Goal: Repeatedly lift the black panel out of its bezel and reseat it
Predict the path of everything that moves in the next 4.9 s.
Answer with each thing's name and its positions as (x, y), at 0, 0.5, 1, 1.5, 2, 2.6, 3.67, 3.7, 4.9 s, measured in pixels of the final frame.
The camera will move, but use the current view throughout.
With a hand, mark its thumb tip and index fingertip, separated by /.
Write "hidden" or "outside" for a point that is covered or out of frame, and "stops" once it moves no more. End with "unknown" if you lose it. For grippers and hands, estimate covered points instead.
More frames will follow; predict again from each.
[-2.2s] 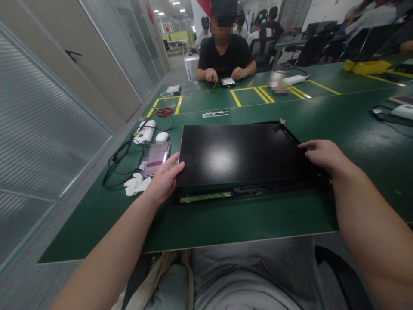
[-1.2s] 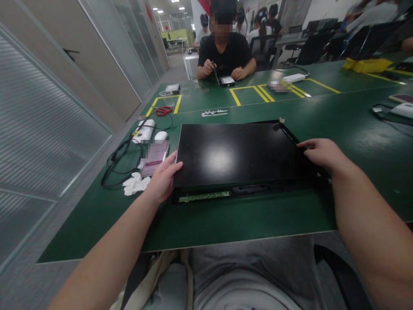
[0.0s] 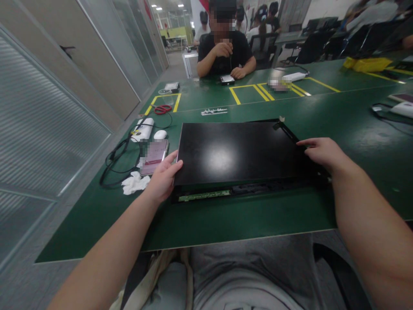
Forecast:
left hand: (188, 163)/(187, 149) (187, 163)/(187, 150) (186, 164)/(184, 149) (188, 163)/(185, 150) (187, 163)/(184, 149) (187, 163)/(185, 150) (190, 172)/(187, 165) (190, 172)/(187, 165) (193, 183)/(190, 159)

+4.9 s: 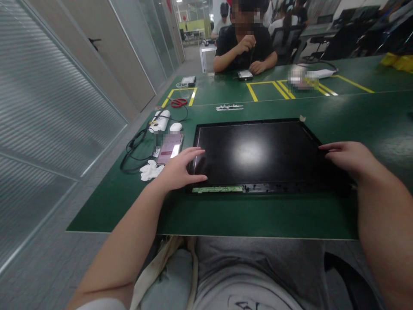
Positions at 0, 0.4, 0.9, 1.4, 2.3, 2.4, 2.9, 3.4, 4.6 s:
left hand: (206, 176)/(204, 153) (205, 185)/(208, 166) (204, 184)/(208, 164) (204, 184)/(208, 163) (202, 167)/(207, 157) (203, 168)/(207, 157) (204, 168)/(208, 159) (204, 169)/(207, 159) (194, 157)/(188, 137)
right hand: (327, 156)/(317, 152) (325, 158)/(316, 151) (327, 159)/(317, 152) (327, 159)/(317, 152) (323, 155)/(316, 152) (325, 155)/(317, 152) (320, 155)/(309, 145) (325, 158)/(309, 149) (316, 153)/(310, 148)

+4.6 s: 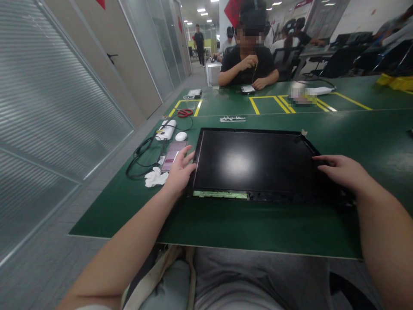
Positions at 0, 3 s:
left hand: (197, 166)/(192, 146) (204, 169)/(206, 145)
right hand: (317, 166)/(311, 161) (320, 160)/(321, 160)

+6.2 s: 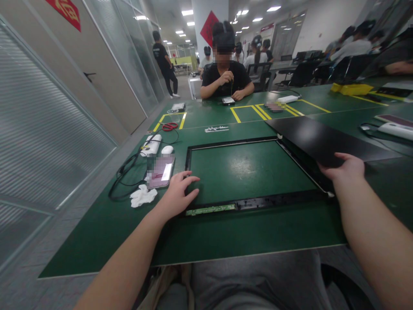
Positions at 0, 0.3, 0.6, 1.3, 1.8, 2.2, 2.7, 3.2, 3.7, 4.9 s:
black display panel: hidden (334, 136) (329, 130) (250, 155) (236, 163) (237, 164) (237, 165) (239, 165) (241, 166) (243, 169)
left hand: (198, 190)/(200, 182) (196, 189)/(199, 182) (195, 185)/(197, 177) (176, 172)/(183, 160) (180, 173)/(185, 160) (182, 173)/(177, 163) (185, 173)/(179, 162) (189, 175)/(182, 163) (192, 177)/(184, 165) (195, 180)/(187, 169)

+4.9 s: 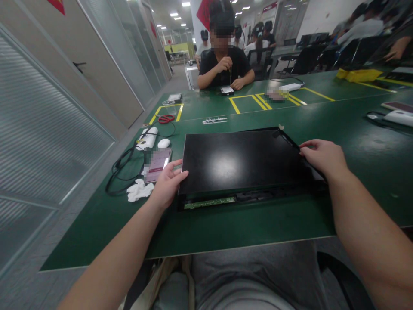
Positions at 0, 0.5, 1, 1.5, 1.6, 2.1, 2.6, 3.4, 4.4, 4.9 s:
left hand: (192, 173)/(183, 162) (192, 174)/(184, 162) (193, 174)/(185, 162) (193, 175)/(185, 164) (193, 175)/(185, 164) (192, 175)/(185, 164) (191, 176)/(186, 166) (191, 179)/(191, 169) (196, 182)/(197, 172) (196, 183)/(196, 173)

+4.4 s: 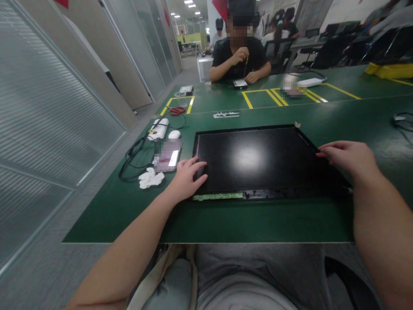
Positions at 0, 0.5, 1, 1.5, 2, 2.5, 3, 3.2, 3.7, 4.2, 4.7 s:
left hand: (204, 175)/(205, 165) (205, 176)/(205, 167) (204, 191)/(207, 170) (202, 191)/(207, 172) (201, 190)/(207, 173) (200, 191)/(206, 173) (197, 172)/(199, 160) (196, 172)/(197, 154) (191, 171)/(198, 160) (193, 164)/(189, 155) (194, 161)/(189, 155)

